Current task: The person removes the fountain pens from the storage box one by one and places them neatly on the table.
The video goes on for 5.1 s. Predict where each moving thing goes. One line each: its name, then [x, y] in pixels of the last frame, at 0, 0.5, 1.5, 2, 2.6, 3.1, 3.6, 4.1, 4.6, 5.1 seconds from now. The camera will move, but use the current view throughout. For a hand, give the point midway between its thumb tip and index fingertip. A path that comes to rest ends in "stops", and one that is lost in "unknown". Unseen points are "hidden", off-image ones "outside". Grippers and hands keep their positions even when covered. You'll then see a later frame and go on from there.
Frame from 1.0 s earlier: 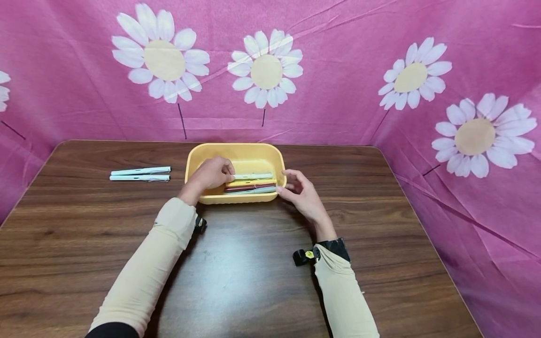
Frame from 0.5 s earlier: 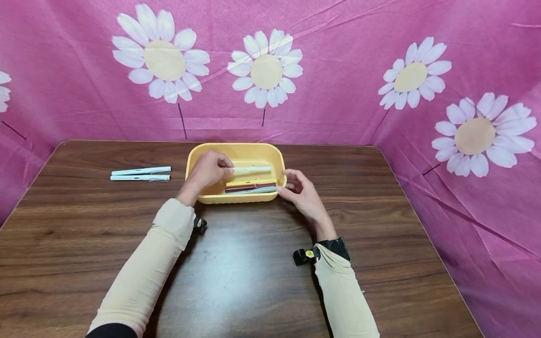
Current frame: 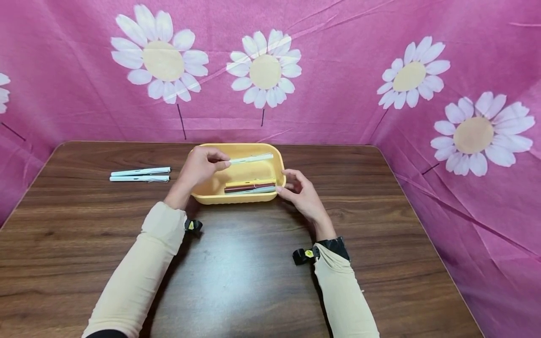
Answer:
pale green fountain pen: [245, 160] [241, 160] [222, 164] [205, 163] [190, 169] [168, 171] [150, 179] [143, 183] stops
left hand: [232, 161] [225, 160] [201, 163] [182, 163] [166, 163] [144, 165] [122, 173] [117, 178] [115, 184] [123, 184]

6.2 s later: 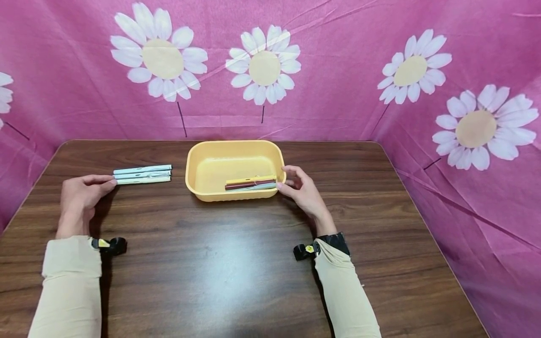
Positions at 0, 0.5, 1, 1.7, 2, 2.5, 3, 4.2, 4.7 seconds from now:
left hand: [119, 180] [120, 182] [118, 180] [133, 166] [156, 163] [185, 162] [208, 165] [233, 164] [241, 171]

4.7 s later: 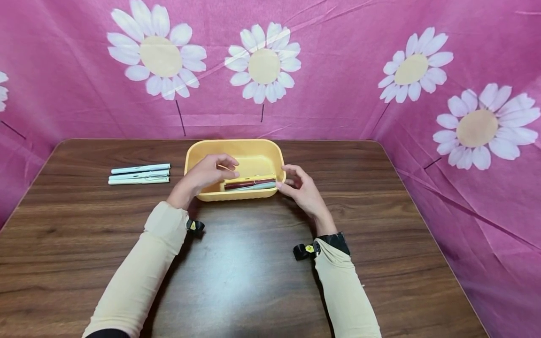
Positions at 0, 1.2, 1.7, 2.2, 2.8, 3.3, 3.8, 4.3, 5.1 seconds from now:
yellow fountain pen: [249, 178] [251, 178] [251, 178] [251, 174] [251, 170] [249, 165] [246, 167] [240, 166] [221, 165]
left hand: [241, 170] [242, 184] [244, 183] [244, 177] [242, 171] [239, 168] [236, 167] [229, 165] [206, 164]

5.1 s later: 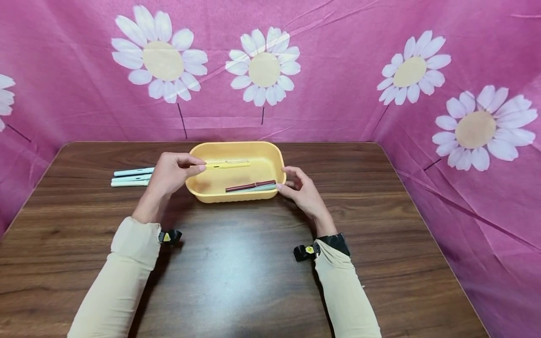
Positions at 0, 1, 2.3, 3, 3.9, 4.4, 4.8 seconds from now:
yellow fountain pen: [222, 166] [200, 166] [175, 173] [156, 178] [143, 186] [137, 187] [138, 186]
left hand: [207, 166] [183, 167] [159, 174] [143, 181] [127, 189] [123, 190] [121, 188]

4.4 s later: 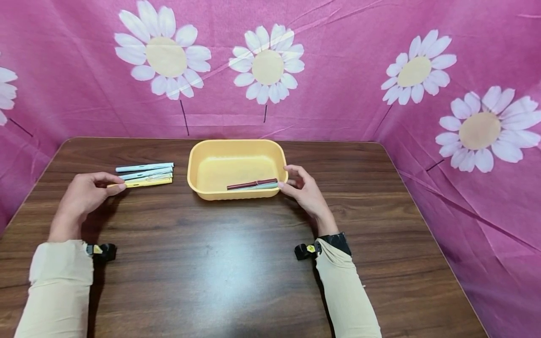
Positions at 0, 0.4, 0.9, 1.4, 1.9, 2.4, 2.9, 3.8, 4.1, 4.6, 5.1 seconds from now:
left hand: [125, 186] [123, 184] [121, 182] [125, 184] [122, 183] [120, 181] [114, 172] [166, 161] [185, 162] [212, 164] [227, 165]

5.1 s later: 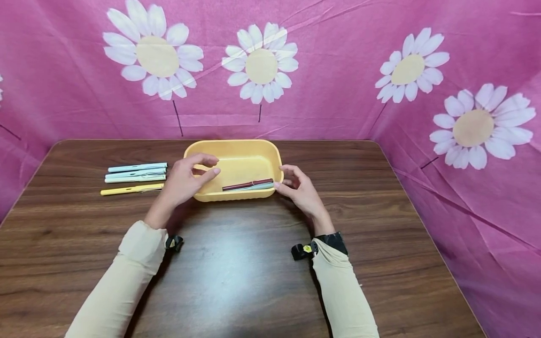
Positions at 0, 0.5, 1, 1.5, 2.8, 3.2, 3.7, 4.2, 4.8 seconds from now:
dark red fountain pen: [248, 184] [248, 184] [248, 184] [248, 184] [249, 181] [248, 178] [246, 168] [243, 168] [237, 163]
left hand: [222, 166] [228, 168] [235, 175] [240, 180] [238, 184] [240, 180] [235, 170] [232, 167] [225, 162]

